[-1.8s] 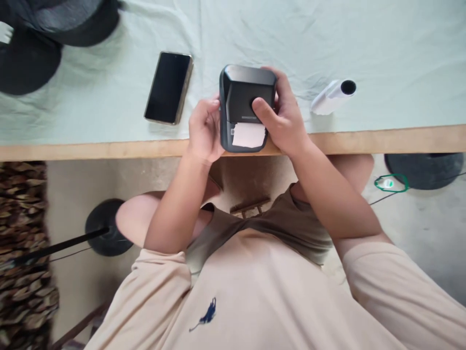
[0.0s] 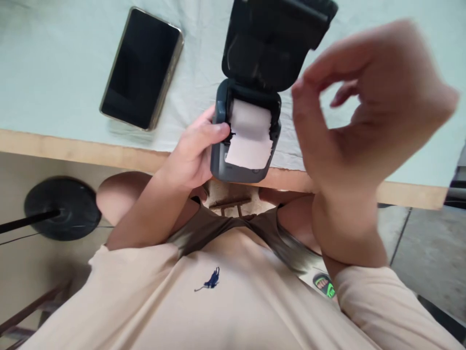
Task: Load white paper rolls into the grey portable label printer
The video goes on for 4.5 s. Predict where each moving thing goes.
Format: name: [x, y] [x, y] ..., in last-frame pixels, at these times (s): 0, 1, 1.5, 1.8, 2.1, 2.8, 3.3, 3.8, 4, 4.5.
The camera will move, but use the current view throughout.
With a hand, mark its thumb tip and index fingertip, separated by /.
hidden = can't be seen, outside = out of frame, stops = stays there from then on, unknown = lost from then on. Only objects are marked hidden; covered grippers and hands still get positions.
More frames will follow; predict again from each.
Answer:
grey portable label printer: hidden [250, 133] [251, 132] [251, 132] [251, 133] [246, 137] [244, 139] [239, 140] [242, 144] [242, 145]
white paper roll with narrow core: hidden outside [387, 118] stops
white paper roll with wide core: [343, 139] [343, 139] [343, 139] [424, 111] [403, 120] [362, 93] [265, 127] [262, 133] [267, 141] [263, 135]
right hand: [302, 82]/[282, 89] [456, 108]/outside [369, 150]/[405, 113] [383, 138]/[415, 95] [423, 127]/[398, 87] [345, 108]/[362, 76] [274, 139]/[251, 109] [265, 144]/[248, 132] [273, 151]/[254, 145] [275, 144]/[258, 147]

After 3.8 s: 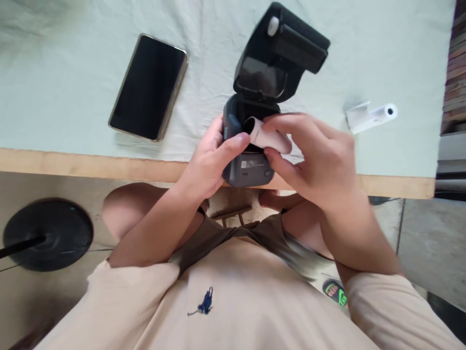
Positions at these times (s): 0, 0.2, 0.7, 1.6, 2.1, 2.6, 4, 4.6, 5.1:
grey portable label printer: [249, 142] [253, 146] [253, 146] [251, 141] [249, 137] [243, 131] [279, 128] [281, 138] [280, 142]
white paper roll with wide core: [268, 136] [273, 143] [268, 138] [254, 139] [252, 140] [248, 141] [273, 158] [286, 133] [307, 142]
left hand: [250, 127]/[250, 122] [253, 130]/[255, 124] [246, 120]/[255, 129] [241, 126]/[246, 119] [250, 145]/[240, 116] [167, 93]/[217, 81] [238, 101]/[268, 108] [239, 107]/[273, 130] [278, 126]/[284, 130]
right hand: [274, 144]/[258, 134] [281, 150]/[266, 144] [284, 143]/[269, 147] [277, 152]/[269, 161] [282, 140]/[296, 114] [254, 166]/[264, 108] [284, 148]/[308, 84] [361, 103]/[376, 135] [314, 154]/[318, 115]

